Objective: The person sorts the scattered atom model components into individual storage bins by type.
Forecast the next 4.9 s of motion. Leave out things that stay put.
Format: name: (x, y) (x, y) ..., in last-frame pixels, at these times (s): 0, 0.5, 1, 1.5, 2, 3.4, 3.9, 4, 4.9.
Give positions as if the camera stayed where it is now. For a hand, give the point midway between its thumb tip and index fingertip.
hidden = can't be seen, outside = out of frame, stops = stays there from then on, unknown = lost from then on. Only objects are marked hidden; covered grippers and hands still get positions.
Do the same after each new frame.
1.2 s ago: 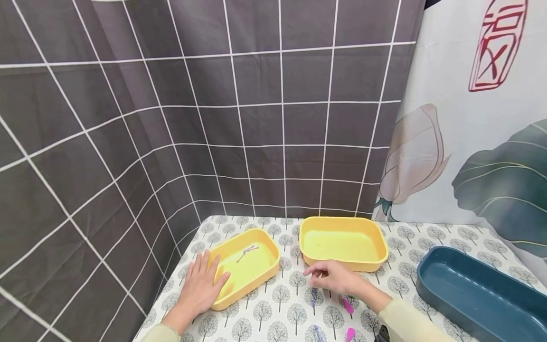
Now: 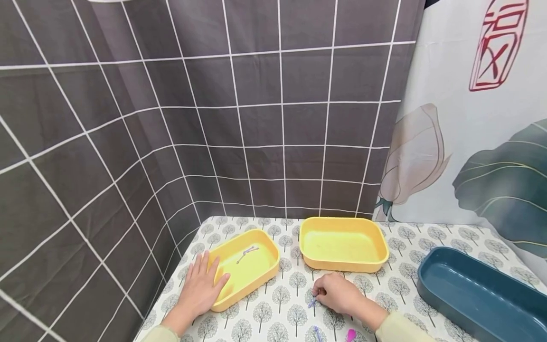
thin purple bond stick: (312, 302) (311, 299) (307, 293) (298, 281) (288, 267) (258, 250) (251, 249) stops
right hand: (320, 301) (321, 303) (315, 296) (306, 282) (297, 270) (267, 252) (260, 249) (261, 247) (277, 260)

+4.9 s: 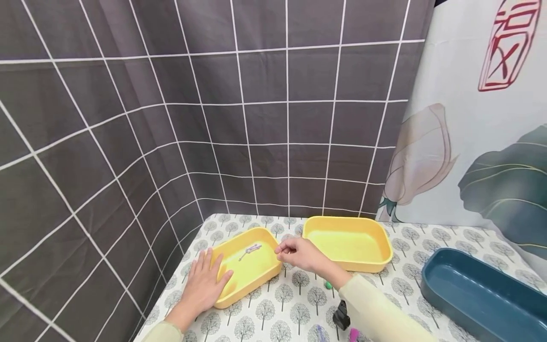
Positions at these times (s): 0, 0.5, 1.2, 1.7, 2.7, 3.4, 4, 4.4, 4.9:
thin purple bond stick: (320, 333) (320, 333) (320, 333) (320, 333) (322, 333) (315, 329) (310, 306) (302, 289) (288, 272)
right hand: (280, 258) (301, 288) (321, 321) (323, 330) (325, 337) (322, 328) (317, 309) (308, 292) (297, 276)

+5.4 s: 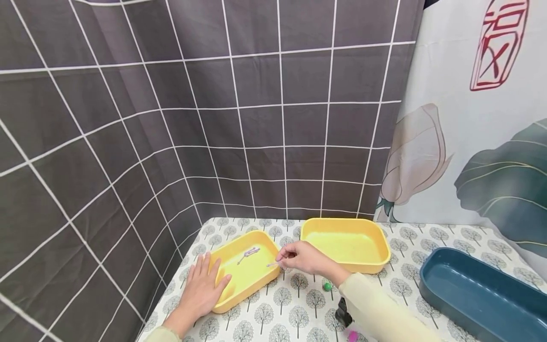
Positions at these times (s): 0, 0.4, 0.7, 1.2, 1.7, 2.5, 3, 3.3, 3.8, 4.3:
thin purple bond stick: (273, 264) (261, 257) (255, 252) (253, 250) (254, 257) (254, 257) hidden hidden hidden hidden
right hand: (281, 267) (269, 259) (265, 256) (260, 252) (264, 249) (280, 252) (295, 258) (305, 262) (324, 268) (341, 277)

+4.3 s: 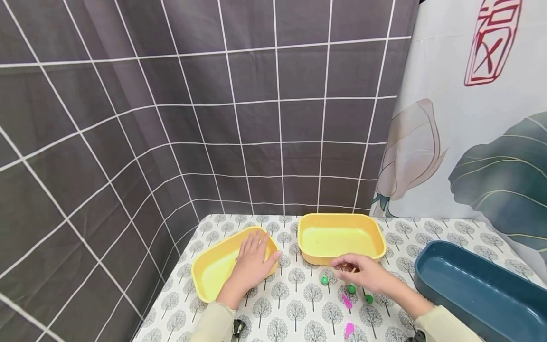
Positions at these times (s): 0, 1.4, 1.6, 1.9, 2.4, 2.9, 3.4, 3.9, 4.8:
green atom ball: (369, 298) (369, 298) (369, 298) (369, 298) (368, 298) (369, 299) (369, 298) (363, 274) (356, 235)
left hand: (277, 243) (308, 237) (311, 236) (316, 233) (322, 231) (325, 229) stops
right hand: (337, 272) (371, 297) (372, 300) (372, 302) (371, 305) (372, 304) (371, 303) (364, 279) (358, 239)

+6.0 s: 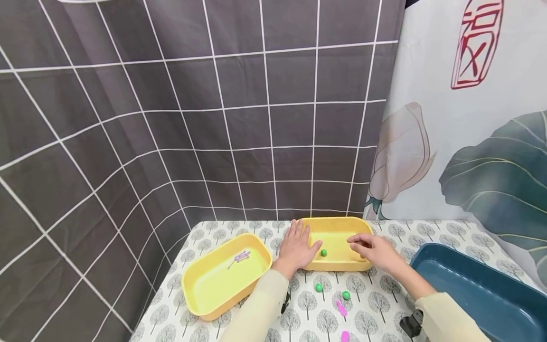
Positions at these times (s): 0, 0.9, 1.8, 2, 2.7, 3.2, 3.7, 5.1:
green atom ball: (346, 295) (346, 295) (346, 295) (347, 294) (347, 288) (348, 272) (346, 256) (344, 228)
right hand: (354, 246) (353, 283) (350, 301) (350, 301) (350, 295) (351, 279) (350, 262) (347, 231)

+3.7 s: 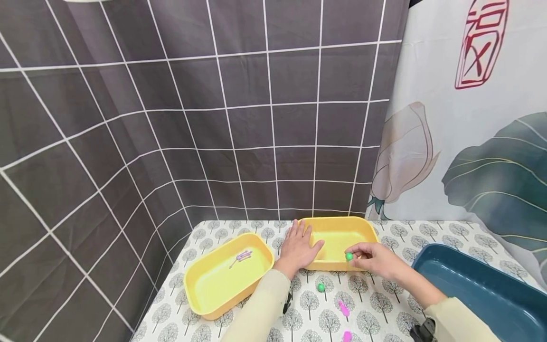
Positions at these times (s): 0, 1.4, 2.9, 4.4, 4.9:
green atom ball: (349, 256) (346, 228) hidden hidden hidden
right hand: (352, 262) (350, 231) (338, 262) (324, 294) (323, 295)

